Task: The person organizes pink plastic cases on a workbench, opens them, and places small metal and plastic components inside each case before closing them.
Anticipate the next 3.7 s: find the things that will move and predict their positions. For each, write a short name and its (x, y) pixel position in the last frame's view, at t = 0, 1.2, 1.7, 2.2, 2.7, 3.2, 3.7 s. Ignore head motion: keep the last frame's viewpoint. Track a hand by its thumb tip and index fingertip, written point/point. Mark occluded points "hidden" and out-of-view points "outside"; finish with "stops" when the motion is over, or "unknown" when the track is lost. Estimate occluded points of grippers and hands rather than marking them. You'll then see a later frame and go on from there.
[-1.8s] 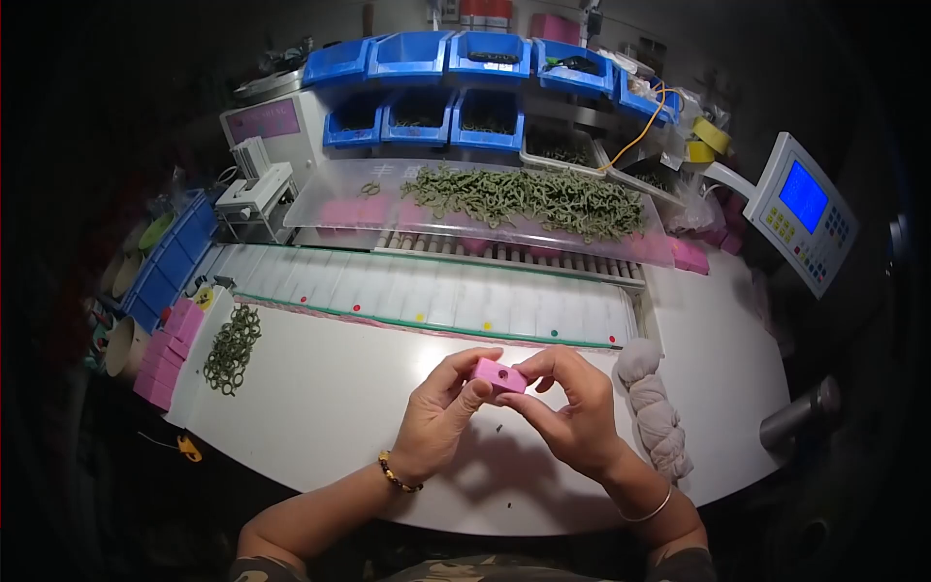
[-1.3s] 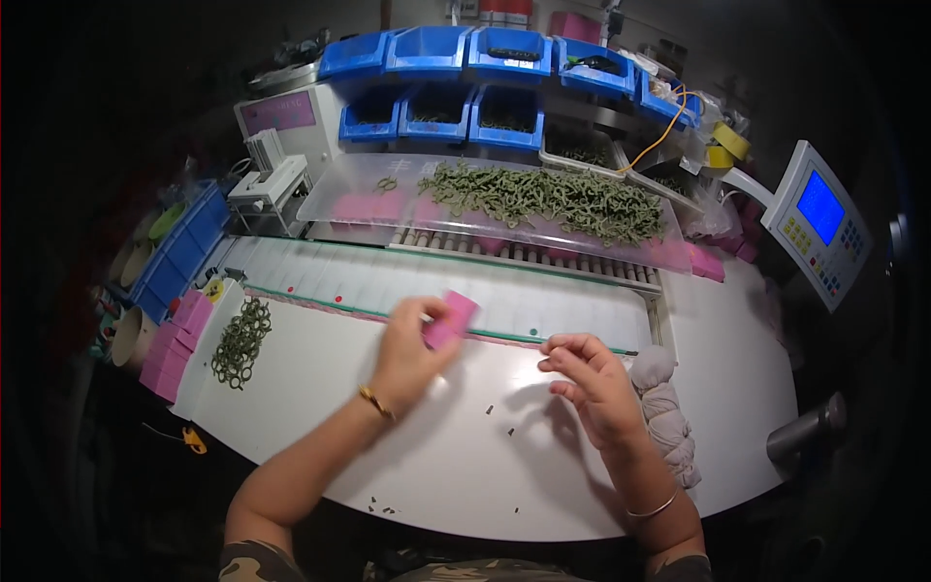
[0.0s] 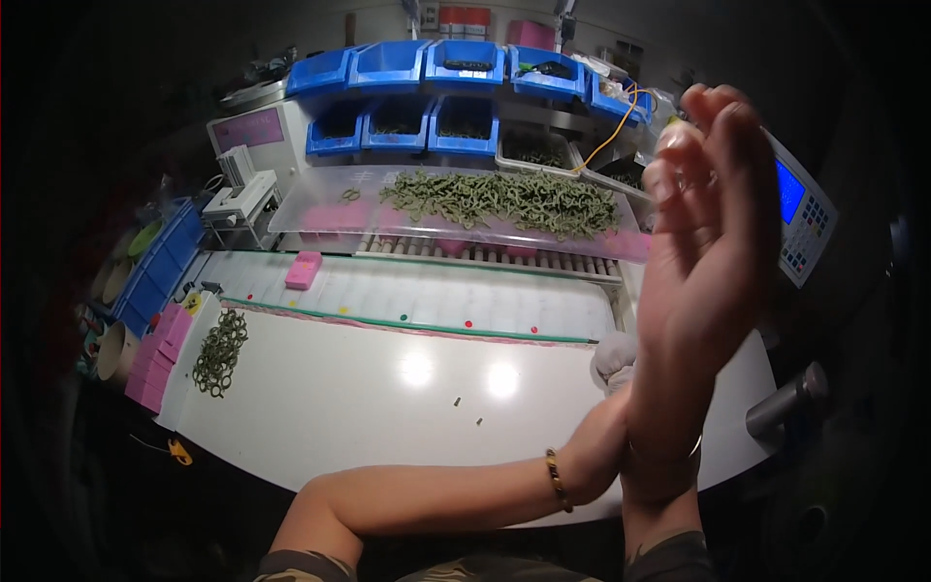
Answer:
pink mold case with blue and yellow interior: (676, 256) (676, 256) (676, 256) (670, 252) (683, 274) (668, 337) (525, 352)
pink mold case with red and yellow marks: hidden hidden hidden (636, 248) (659, 291) (617, 341) (425, 355)
pink mold case with purple interior: (657, 249) (657, 249) (657, 249) (652, 250) (668, 283) (642, 340) (477, 352)
left hand: (653, 383)/(678, 385) (509, 261)/(480, 237) (553, 274)/(531, 257) (629, 272)/(622, 240) (656, 316)/(649, 283) (605, 370)/(607, 319) (425, 393)/(432, 332)
right hand: (728, 134)/(706, 90) (657, 342)/(664, 317) (667, 285)/(688, 269) (663, 255)/(674, 245) (678, 278)/(681, 268) (652, 345)/(661, 324) (514, 387)/(511, 328)

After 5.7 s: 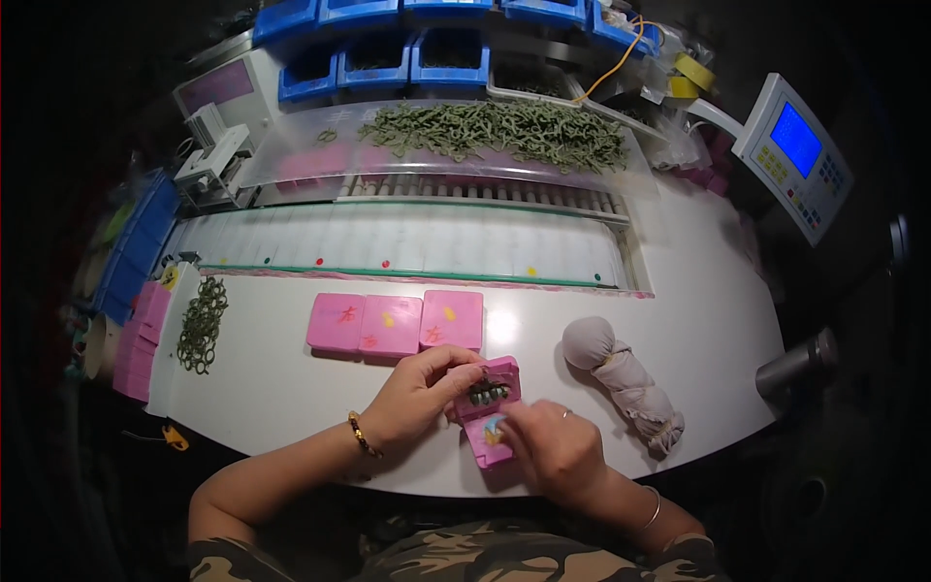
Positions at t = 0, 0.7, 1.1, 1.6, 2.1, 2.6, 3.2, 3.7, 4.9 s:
small green ring cluster: (489, 393) (488, 423) (550, 297) (492, 302) (477, 305) (463, 309) (466, 325) (473, 333) (490, 311)
left hand: (472, 367)/(483, 376) (466, 359)/(478, 359) (488, 401)/(494, 394) (489, 325)/(486, 279) (493, 327)/(485, 280) (477, 315)/(476, 287) (479, 334)/(466, 280) (481, 342)/(470, 281) (483, 329)/(477, 290)
right hand: (503, 434)/(510, 417) (505, 427)/(498, 403) (576, 289)/(564, 285) (520, 293)/(511, 295) (506, 309)/(505, 302) (500, 327)/(497, 309) (515, 324)/(513, 341) (496, 338)/(495, 316) (501, 317)/(498, 310)

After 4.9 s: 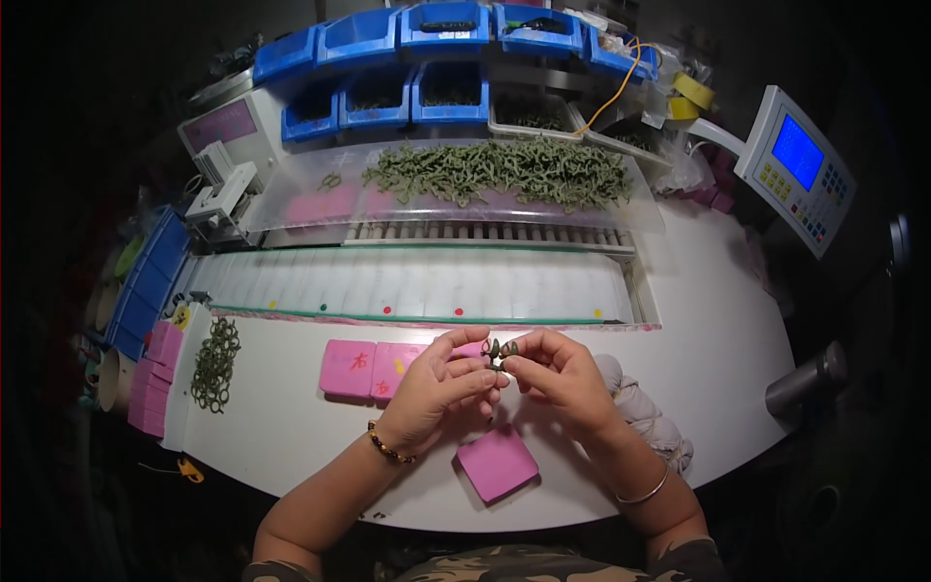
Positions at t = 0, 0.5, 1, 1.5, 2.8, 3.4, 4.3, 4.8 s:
pink mold case with blue and yellow interior: (496, 464) (496, 464) (496, 464) (496, 464) (503, 446) (497, 445) stops
gray cloth powder pouch: (642, 416) (642, 416) (642, 416) (642, 416) (642, 416) (642, 416) (642, 416) (609, 422)
small green ring cluster: (498, 354) (492, 349) (489, 349) (511, 376) hidden hidden hidden hidden
left hand: (491, 375)/(484, 334) (488, 371)/(467, 326) (484, 371)/(448, 312) (497, 391)/(504, 363) (501, 469)/(483, 442) (483, 412)/(492, 397) (492, 510)/(482, 394) (493, 509)/(479, 390)
right hand: (508, 361)/(505, 354) (517, 358)/(512, 320) (515, 360)/(510, 326) (571, 325)/(578, 298) (555, 430)/(555, 397) (530, 505)/(518, 495) (568, 469)/(565, 433) (617, 438)/(595, 404)

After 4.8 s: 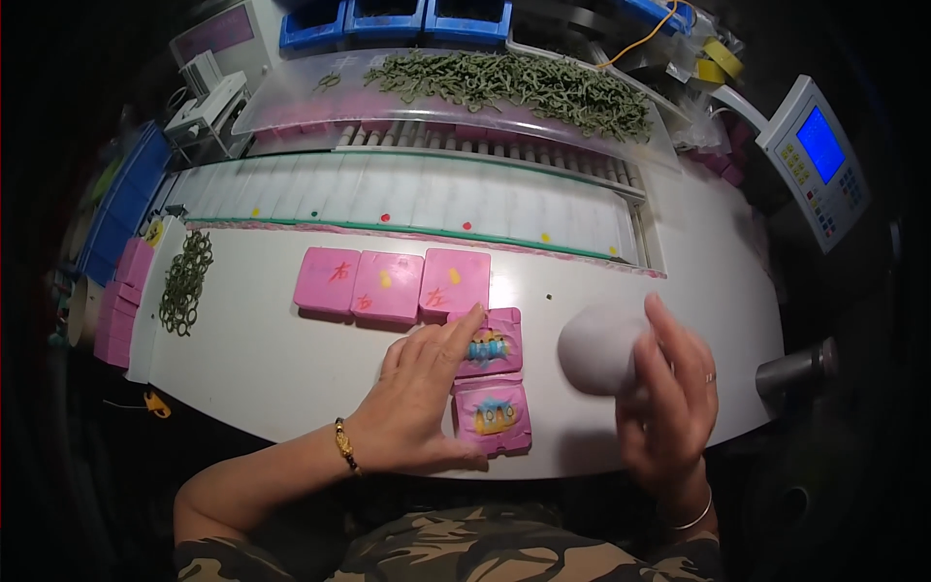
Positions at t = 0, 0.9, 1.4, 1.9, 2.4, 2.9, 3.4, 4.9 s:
pink mold case with blue and yellow interior: (490, 380) (494, 383) (491, 382) (500, 378) (498, 378) (524, 337) (491, 354) (499, 355)
gray cloth powder pouch: (626, 364) (581, 373) (574, 336) (643, 335) (666, 364) stops
left hand: (481, 455)/(477, 314) (488, 453)/(480, 303) (481, 452)/(465, 301) (489, 455)/(476, 300) (483, 450)/(470, 306) (495, 396)/(462, 314) (485, 379)/(477, 279) (437, 369)/(446, 321)
right hand: (628, 386)/(614, 340) (571, 416)/(535, 374) (560, 379)/(526, 333) (649, 343)/(632, 295) (511, 348)/(506, 309) (541, 347)/(556, 318) (515, 398)/(521, 333) (580, 344)/(562, 314)

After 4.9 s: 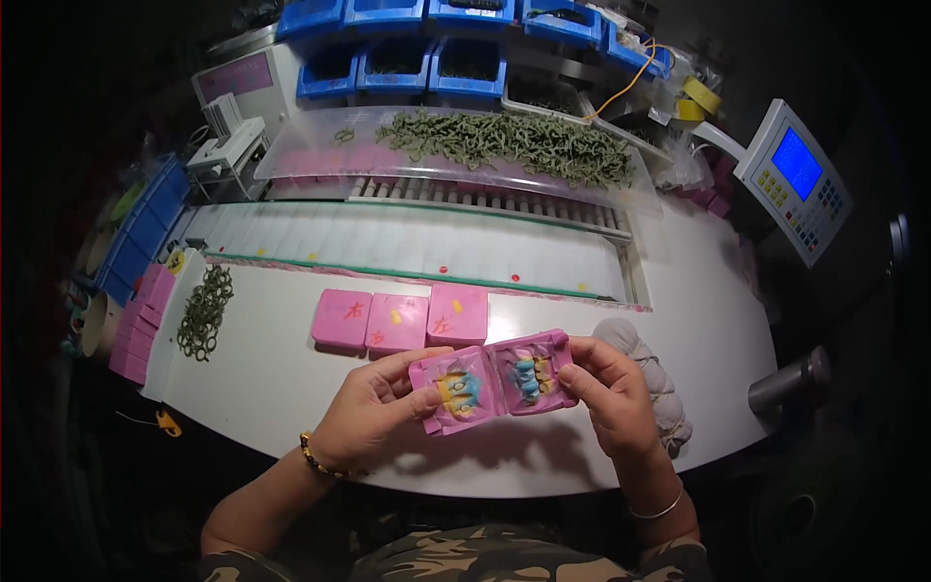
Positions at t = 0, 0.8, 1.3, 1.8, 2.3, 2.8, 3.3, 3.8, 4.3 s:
pink mold case with blue and yellow interior: (493, 381) (500, 394) (499, 409) (491, 395) (494, 372) (433, 291) (370, 215) (341, 197) (341, 197)
pink mold case with purple interior: (457, 313) (457, 313) (457, 313) (457, 313) (457, 313) (457, 313) (457, 313) (463, 314) (474, 387)
left hand: (439, 395)/(447, 354) (485, 422)/(476, 357) (475, 421)/(475, 380) (464, 416)/(456, 377) (491, 418)/(463, 366) (442, 335)/(419, 285) (386, 236)/(355, 213) (354, 293)/(348, 264) (455, 427)/(452, 352)
right hand: (564, 370)/(548, 346) (497, 428)/(500, 368) (505, 430)/(491, 382) (507, 418)/(503, 385) (515, 378)/(519, 366) (521, 378)/(519, 349) (525, 372)/(526, 335) (465, 348)/(467, 289) (499, 418)/(485, 403)

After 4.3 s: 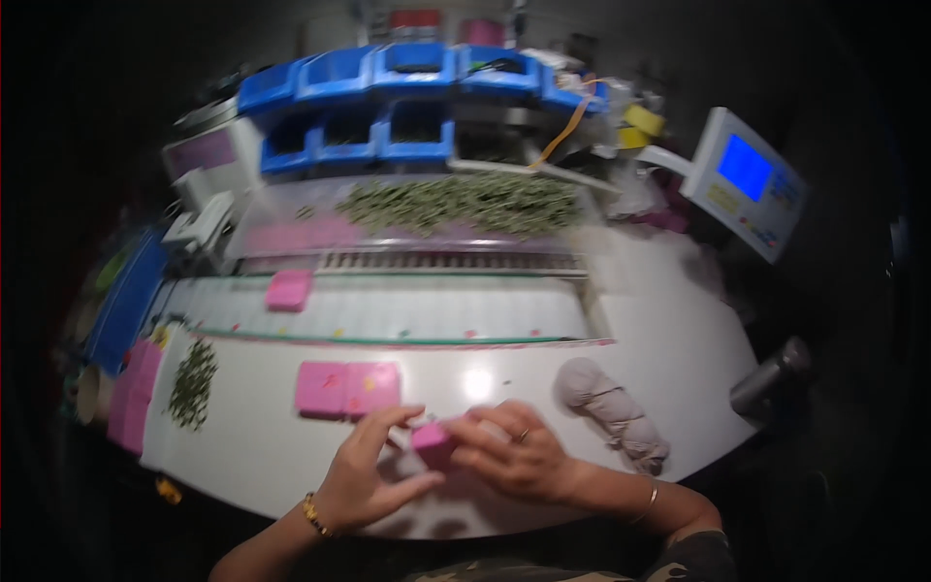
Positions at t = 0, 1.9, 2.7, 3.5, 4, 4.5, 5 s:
pink mold case with purple interior: (436, 442) (454, 469) (449, 459) (455, 459) (442, 461) (443, 459) (451, 463)
small green ring cluster: hidden hidden hidden (453, 445) (446, 451) (453, 465) (462, 480)
left hand: (433, 477)/(419, 411) (440, 475)/(435, 437) (461, 483)/(464, 444) (427, 428)/(441, 422) (431, 435)/(445, 425) (433, 425)/(451, 421) (429, 422)/(441, 415)
right hand: (474, 464)/(457, 453) (742, 247)/(742, 229) (475, 474)/(470, 456) (468, 517)/(490, 511) (458, 454)/(450, 428) (467, 469)/(457, 451) (476, 482)/(469, 470)

